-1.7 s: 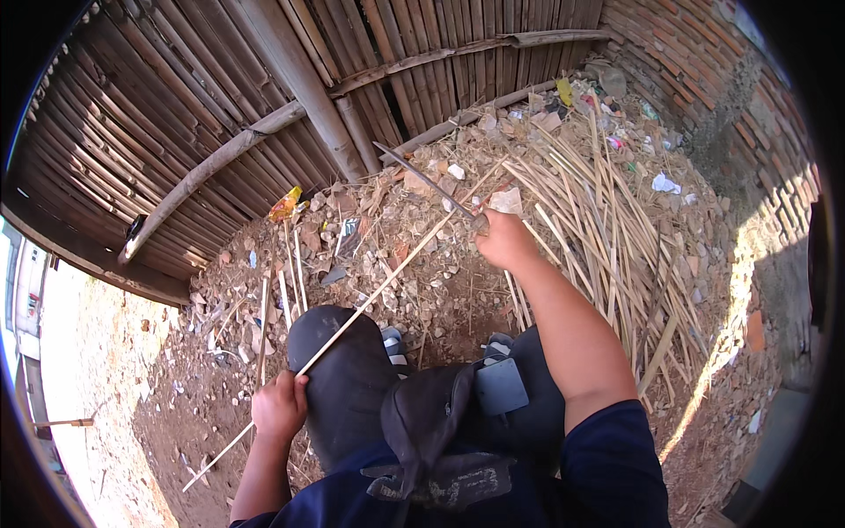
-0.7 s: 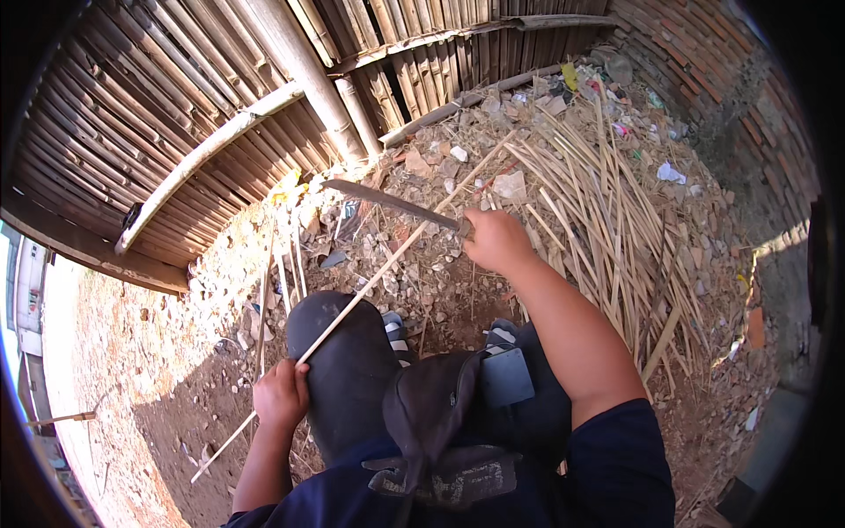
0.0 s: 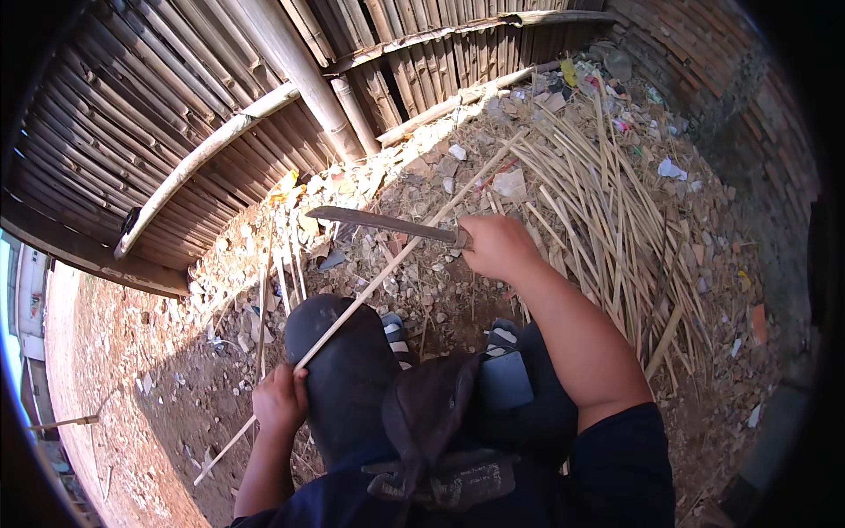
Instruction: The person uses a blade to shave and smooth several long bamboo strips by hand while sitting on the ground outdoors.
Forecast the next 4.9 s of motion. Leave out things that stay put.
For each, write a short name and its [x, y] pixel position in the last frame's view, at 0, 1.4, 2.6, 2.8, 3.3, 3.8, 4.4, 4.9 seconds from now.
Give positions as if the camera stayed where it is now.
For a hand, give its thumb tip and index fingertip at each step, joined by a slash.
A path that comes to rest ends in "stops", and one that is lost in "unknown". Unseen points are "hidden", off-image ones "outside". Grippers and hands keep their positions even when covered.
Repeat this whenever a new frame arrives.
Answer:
long machete blade: [393, 224] [424, 185] [421, 196] [405, 217] [430, 195] [412, 201] [443, 174] [497, 136]
long thin bamboo strip: [364, 294] [371, 289] [368, 291] [358, 292] [367, 293] [365, 295] [370, 292] [392, 277]
left hand: [303, 369]/[291, 377] [303, 367]/[289, 373] [302, 364]/[290, 371] [303, 368]/[293, 374] [296, 362]/[291, 369] [296, 363]/[290, 372] [295, 362]/[289, 367] [315, 357]/[308, 361]
right hand: [476, 248]/[475, 229] [484, 238]/[487, 216] [485, 237]/[488, 226] [474, 251]/[473, 234] [480, 242]/[481, 224] [481, 244]/[478, 223] [494, 227]/[495, 207] [479, 206]/[485, 202]

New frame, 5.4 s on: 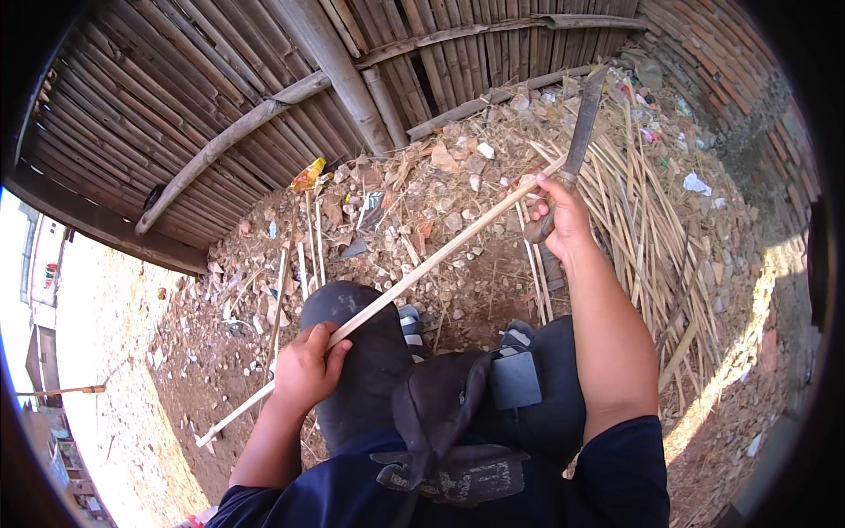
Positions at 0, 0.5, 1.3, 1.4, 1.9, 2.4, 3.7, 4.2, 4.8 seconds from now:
long machete blade: [576, 148] [597, 144] [455, 182] [511, 150] [485, 152] [454, 176] [449, 201] [446, 200] [453, 205]
long thin bamboo strip: [399, 288] [418, 279] [421, 264] [428, 267] [428, 259] [407, 246] [417, 275] [414, 271] [413, 283]
left hand: [344, 343]/[332, 335] [311, 382]/[295, 394] [312, 371]/[304, 382] [312, 368]/[303, 380] [307, 366]/[299, 383] [312, 376]/[304, 386] stops
right hand: [540, 176]/[542, 183] [564, 172]/[567, 179] [521, 229]/[523, 212] [536, 217]/[539, 204] [516, 222]/[522, 201] [512, 228]/[513, 207] [507, 247]/[504, 226] [509, 241]/[507, 223] [518, 243]/[517, 226]

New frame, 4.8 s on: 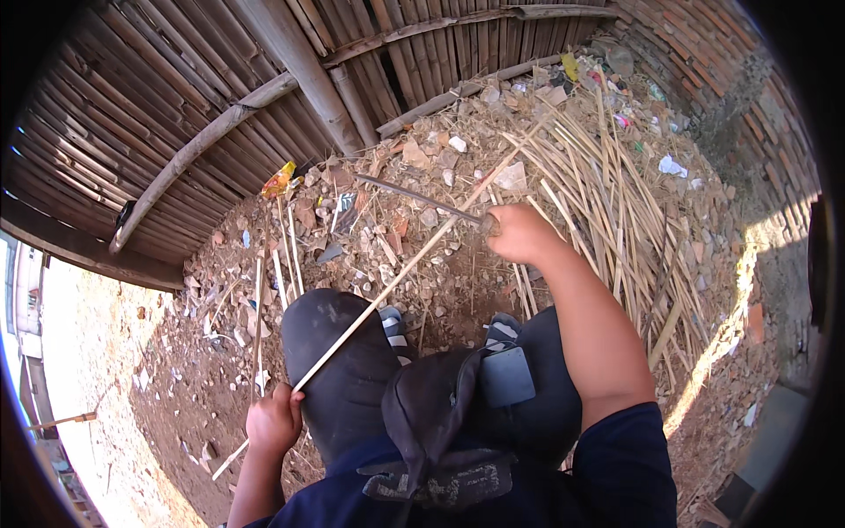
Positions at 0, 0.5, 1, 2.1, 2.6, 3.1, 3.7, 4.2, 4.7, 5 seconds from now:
long machete blade: [429, 202] [472, 177] [459, 169] [491, 140] [419, 193] [445, 165] [446, 186] [434, 183] [407, 202] [402, 193]
long thin bamboo strip: [393, 284] [405, 282] [407, 276] [413, 269] [385, 261] [391, 263] [400, 284] [398, 274] [398, 259] [389, 255]
left hand: [299, 391]/[287, 398] [302, 389]/[289, 394] [300, 389]/[287, 395] [299, 389]/[288, 395] [296, 390]/[290, 388] [296, 383]/[289, 383] [294, 381]/[287, 377] [295, 383]/[288, 383] stops
right hand: [499, 236]/[496, 219] [507, 233]/[505, 214] [507, 226]/[509, 205] [519, 203]/[525, 193] [486, 233]/[484, 215] [489, 224]/[489, 209] [503, 235]/[500, 218] [495, 238]/[491, 218] [484, 235]/[486, 217] [476, 232]/[477, 217]

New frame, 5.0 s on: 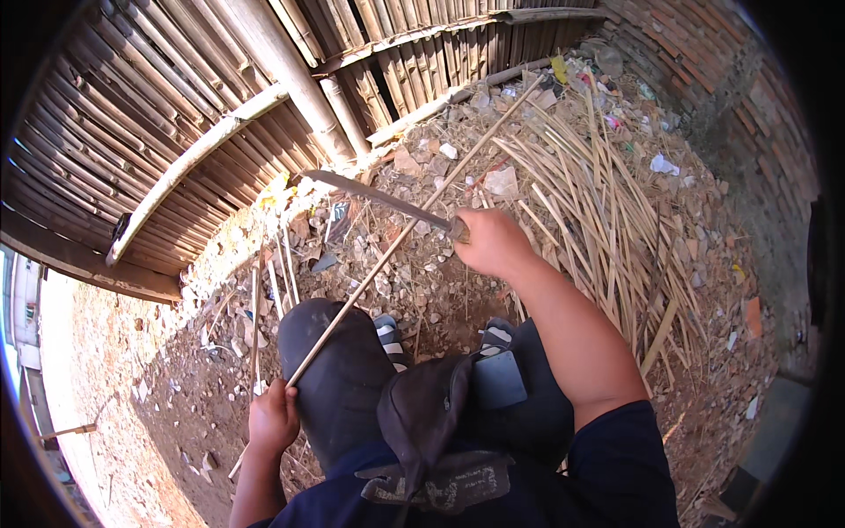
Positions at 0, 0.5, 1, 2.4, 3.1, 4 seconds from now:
long machete blade: [391, 202] [380, 229] [411, 194] [436, 176] [412, 189] [440, 180]
long thin bamboo strip: [380, 264] [378, 268] [376, 270] [384, 279] [374, 281] [380, 268]
left hand: [292, 389]/[286, 394] [288, 385]/[282, 390] [288, 376]/[279, 386] [289, 390]/[285, 394] [262, 394]/[254, 408] [261, 385]/[254, 401]
right hand: [464, 239]/[466, 224] [459, 250]/[456, 230] [471, 238]/[471, 224] [482, 230]/[483, 215] [482, 234]/[482, 216] [484, 237]/[483, 222]

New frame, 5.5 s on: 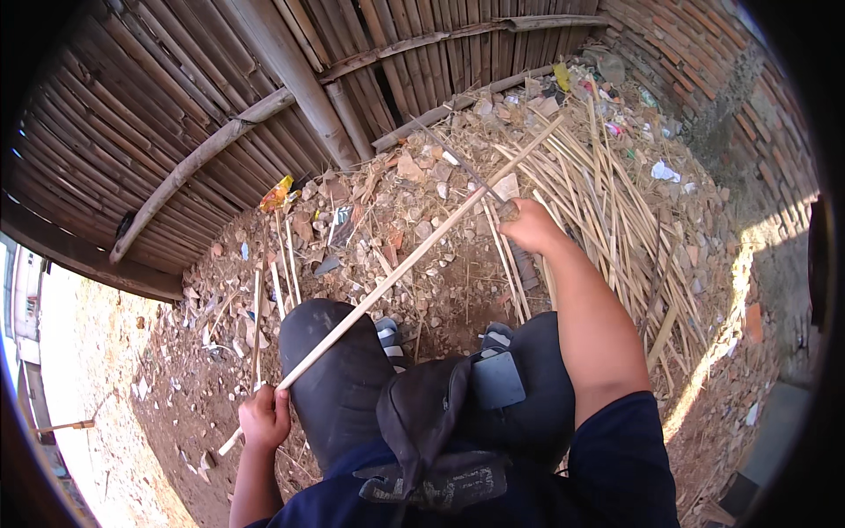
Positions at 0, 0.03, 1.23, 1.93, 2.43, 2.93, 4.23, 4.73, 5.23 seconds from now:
long machete blade: [462, 164] [462, 166] [443, 168] [440, 174] [398, 214] [392, 212] [386, 220] [417, 211] [376, 243]
long thin bamboo strip: [395, 275] [395, 275] [397, 270] [390, 271] [387, 266] [374, 251] [374, 272] [388, 288] [387, 274]
left hand: [282, 391]/[274, 407] [281, 391]/[273, 407] [280, 387]/[271, 404] [284, 385]/[275, 403] [281, 387]/[273, 405] [281, 388]/[275, 406] [295, 387]/[286, 393] stops
right hand: [495, 232]/[497, 216] [497, 230]/[499, 214] [491, 226]/[490, 204] [483, 235]/[479, 225] [460, 254]/[459, 226] [473, 242]/[469, 223] [451, 255]/[450, 241] [478, 247]/[470, 224] [455, 269]/[450, 251]

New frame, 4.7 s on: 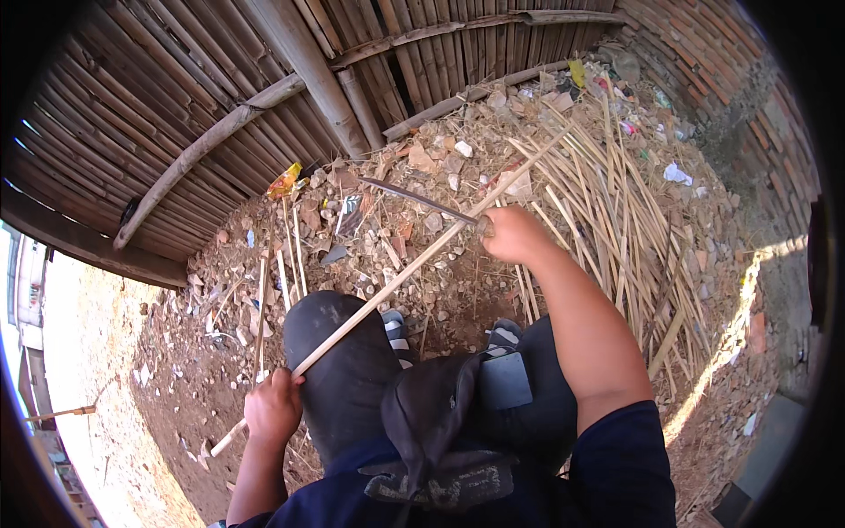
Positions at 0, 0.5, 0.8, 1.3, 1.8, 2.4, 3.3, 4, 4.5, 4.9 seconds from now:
long machete blade: [429, 203] [385, 235] [388, 231] [399, 202] [387, 214] [395, 207] [391, 213] [383, 220] [392, 204] [421, 183]
long thin bamboo strip: [396, 281] [396, 266] [393, 269] [386, 266] [387, 261] [393, 264] [388, 261] [393, 261] [387, 257] [394, 257]
right hand: [489, 243]/[482, 219] [466, 264]/[461, 245] [466, 261]/[463, 248] [463, 249]/[462, 236] [464, 244]/[461, 229] [464, 248]/[462, 226] [465, 253]/[460, 235] [467, 251]/[462, 235] [461, 243]/[459, 228] [471, 237]/[471, 220]

